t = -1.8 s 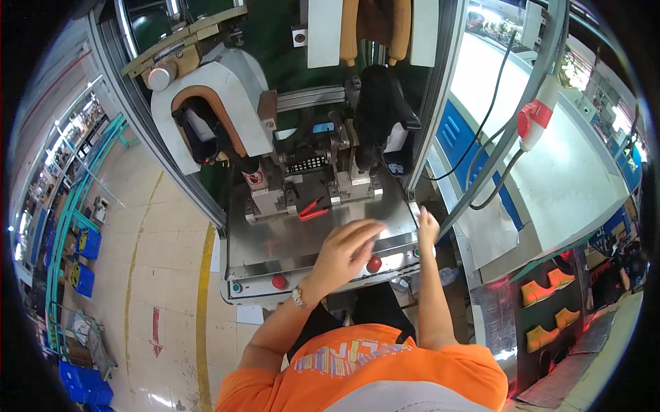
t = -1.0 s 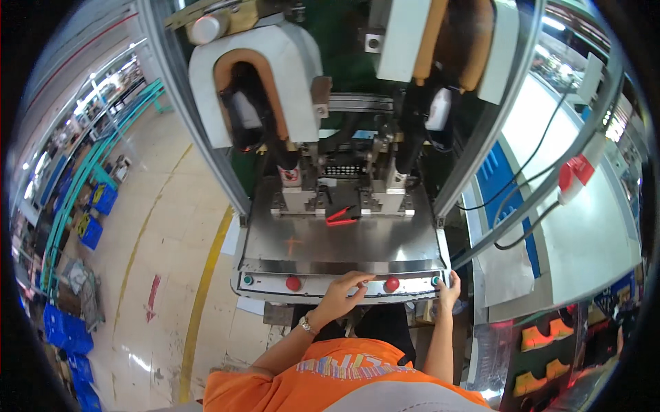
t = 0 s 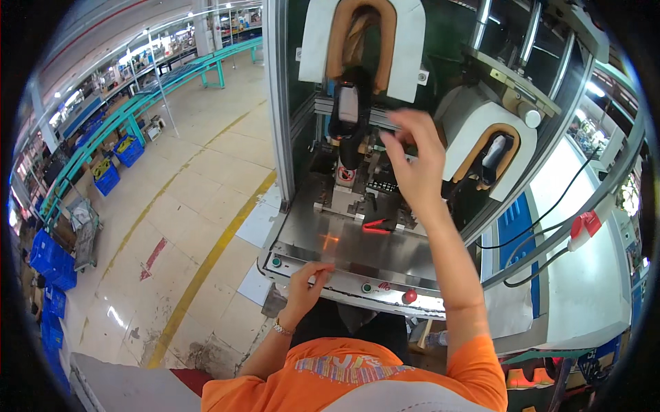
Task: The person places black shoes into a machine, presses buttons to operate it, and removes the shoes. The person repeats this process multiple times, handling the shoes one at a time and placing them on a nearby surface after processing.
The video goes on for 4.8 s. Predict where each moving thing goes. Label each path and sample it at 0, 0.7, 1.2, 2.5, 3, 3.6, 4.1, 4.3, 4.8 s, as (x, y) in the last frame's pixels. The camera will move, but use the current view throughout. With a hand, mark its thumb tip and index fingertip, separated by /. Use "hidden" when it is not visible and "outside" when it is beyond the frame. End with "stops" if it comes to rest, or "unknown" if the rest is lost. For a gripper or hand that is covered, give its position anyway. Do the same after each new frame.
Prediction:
black ankle boot upper: (352, 113) (342, 130) (437, 274) (533, 364) stops
left hand: (325, 272)/(331, 265) (304, 254)/(306, 244) (421, 275)/(428, 264) (409, 345)/(414, 342) (409, 302)/(416, 291) (407, 306)/(411, 300) stops
right hand: (388, 142)/(393, 121) (391, 83)/(392, 73) (497, 243)/(506, 228) (481, 381)/(480, 382) (464, 304)/(464, 301) (456, 301)/(456, 299) stops

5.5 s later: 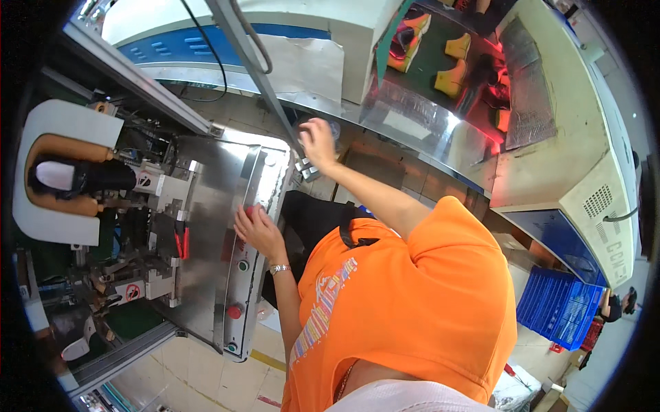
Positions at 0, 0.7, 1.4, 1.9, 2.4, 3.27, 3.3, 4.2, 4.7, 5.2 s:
black ankle boot upper: (489, 91) (488, 102) (424, 102) (196, 299) (167, 396) (90, 347) (90, 347) (90, 365) (82, 350) (79, 350)
left hand: (261, 211)/(256, 205) (245, 220)/(243, 212) (354, 174)/(389, 168) (190, 224)/(198, 207) (155, 335)/(156, 315) (78, 340)/(75, 334) (79, 338)/(76, 333) (94, 356)/(81, 363) (118, 347)/(96, 345) (124, 343)/(98, 342)
right hand: (308, 133)/(309, 126) (448, 124)/(459, 119) (500, 91)/(483, 59) (414, 149)/(390, 139) (146, 241)/(141, 254) (63, 299)/(59, 298) (64, 299)/(60, 296) (105, 274)/(107, 272) (117, 273)/(123, 278) (118, 268)/(124, 271)

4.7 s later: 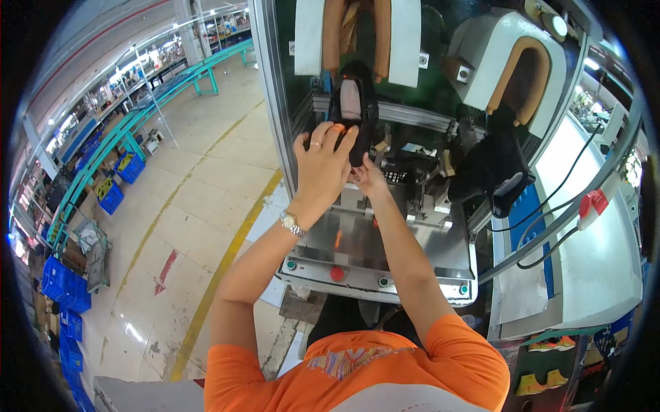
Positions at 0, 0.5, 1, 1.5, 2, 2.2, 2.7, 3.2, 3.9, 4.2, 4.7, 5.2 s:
black ankle boot upper: (493, 170) (493, 170) (493, 170) (493, 170) (496, 173) (496, 179) (491, 280) (481, 345) (567, 344) stops
left hand: (344, 157)/(353, 131) (343, 165)/(351, 134) (346, 164)/(354, 137) (287, 264)/(268, 250) (334, 252)/(328, 231) (426, 286)/(432, 264) (490, 314)/(495, 288) (473, 326)/(470, 326) (418, 308)/(421, 307) (411, 312)/(414, 308) (369, 314)/(373, 309) (366, 304)/(366, 301)
right hand: (364, 152)/(357, 156) (367, 153)/(363, 158) (366, 158)/(364, 164) (518, 233)/(524, 231) (535, 182)/(540, 174) (532, 216)/(538, 208) (517, 288)/(541, 270) (481, 365)/(488, 356) (542, 358)/(539, 361) (475, 328)/(478, 326) (470, 280)/(466, 284) (473, 285)/(472, 286)

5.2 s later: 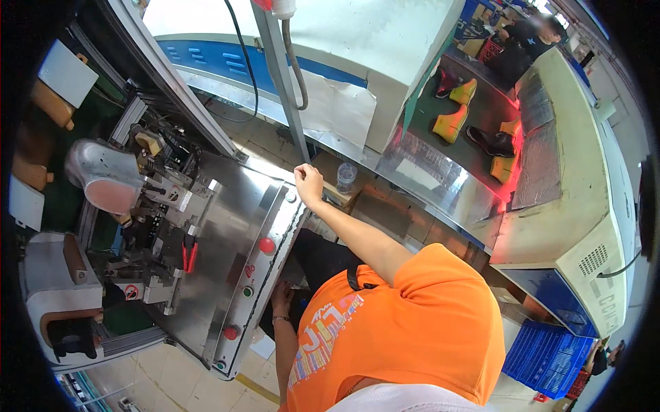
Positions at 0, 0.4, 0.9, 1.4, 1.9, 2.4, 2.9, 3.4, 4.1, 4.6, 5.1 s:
black ankle boot upper: (493, 142) (493, 142) (477, 153) (452, 171) (244, 213) (134, 173) (122, 186) (113, 174) (114, 166) (110, 171) (110, 174)
left hand: (282, 282)/(280, 278) (280, 282)/(279, 279) (270, 284)/(271, 281) (367, 239)/(380, 216) (301, 259)/(260, 215) (103, 231)/(97, 212) (100, 209)/(90, 210) (203, 215)/(157, 183) (221, 213)/(214, 205) (218, 231)/(202, 213) (184, 250)/(160, 229)
right hand: (297, 171)/(298, 172) (335, 178)/(336, 174) (476, 163)/(477, 161) (493, 208)/(491, 208) (292, 167)/(256, 151) (129, 114)/(126, 114) (145, 142)/(141, 141) (179, 183)/(172, 181) (177, 173)/(170, 182) (183, 172)/(177, 174) (236, 165)/(233, 162)

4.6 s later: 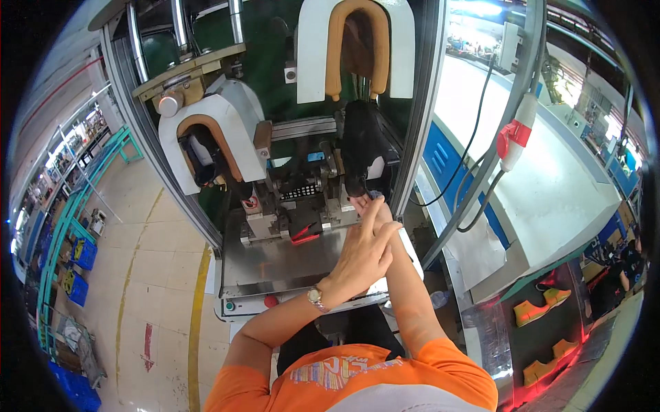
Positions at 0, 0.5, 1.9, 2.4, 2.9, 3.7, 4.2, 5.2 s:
black ankle boot upper: (208, 157) (208, 157) (209, 154) (203, 166) (352, 267) (536, 285) stops
left hand: (385, 246)/(393, 229) (363, 232)/(371, 209) (185, 158)/(173, 147) (175, 126)/(171, 119) (377, 203)/(369, 198) (376, 303)/(382, 292) (362, 291)/(367, 283) (523, 275)/(539, 249)
right hand: (369, 193)/(363, 189) (397, 224)/(396, 220) (409, 282)/(422, 266) (409, 274)/(423, 264) (345, 327)/(371, 266) (520, 303)/(515, 316) (462, 303)/(464, 301) (536, 287)/(542, 283)

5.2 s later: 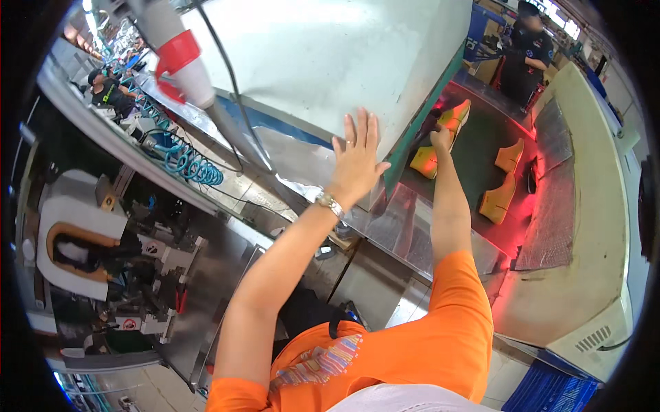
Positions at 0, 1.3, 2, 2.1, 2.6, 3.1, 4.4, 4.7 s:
black ankle boot upper: hidden (414, 188) (392, 200) (370, 245) (135, 364) (147, 404) (95, 316) (88, 355)
left hand: (380, 163)/(373, 120) (374, 194)/(371, 156) (281, 324)/(282, 309) (299, 337)/(305, 326) (152, 335)/(170, 298) (130, 392)/(124, 360) (73, 326)/(67, 323) (93, 373)/(81, 369)
right hand: (431, 133)/(435, 124) (398, 246)/(400, 240) (415, 193)/(415, 189) (407, 210)/(406, 199) (264, 353)/(253, 319) (155, 338)/(148, 340) (66, 286)/(66, 286) (130, 328)/(130, 324)

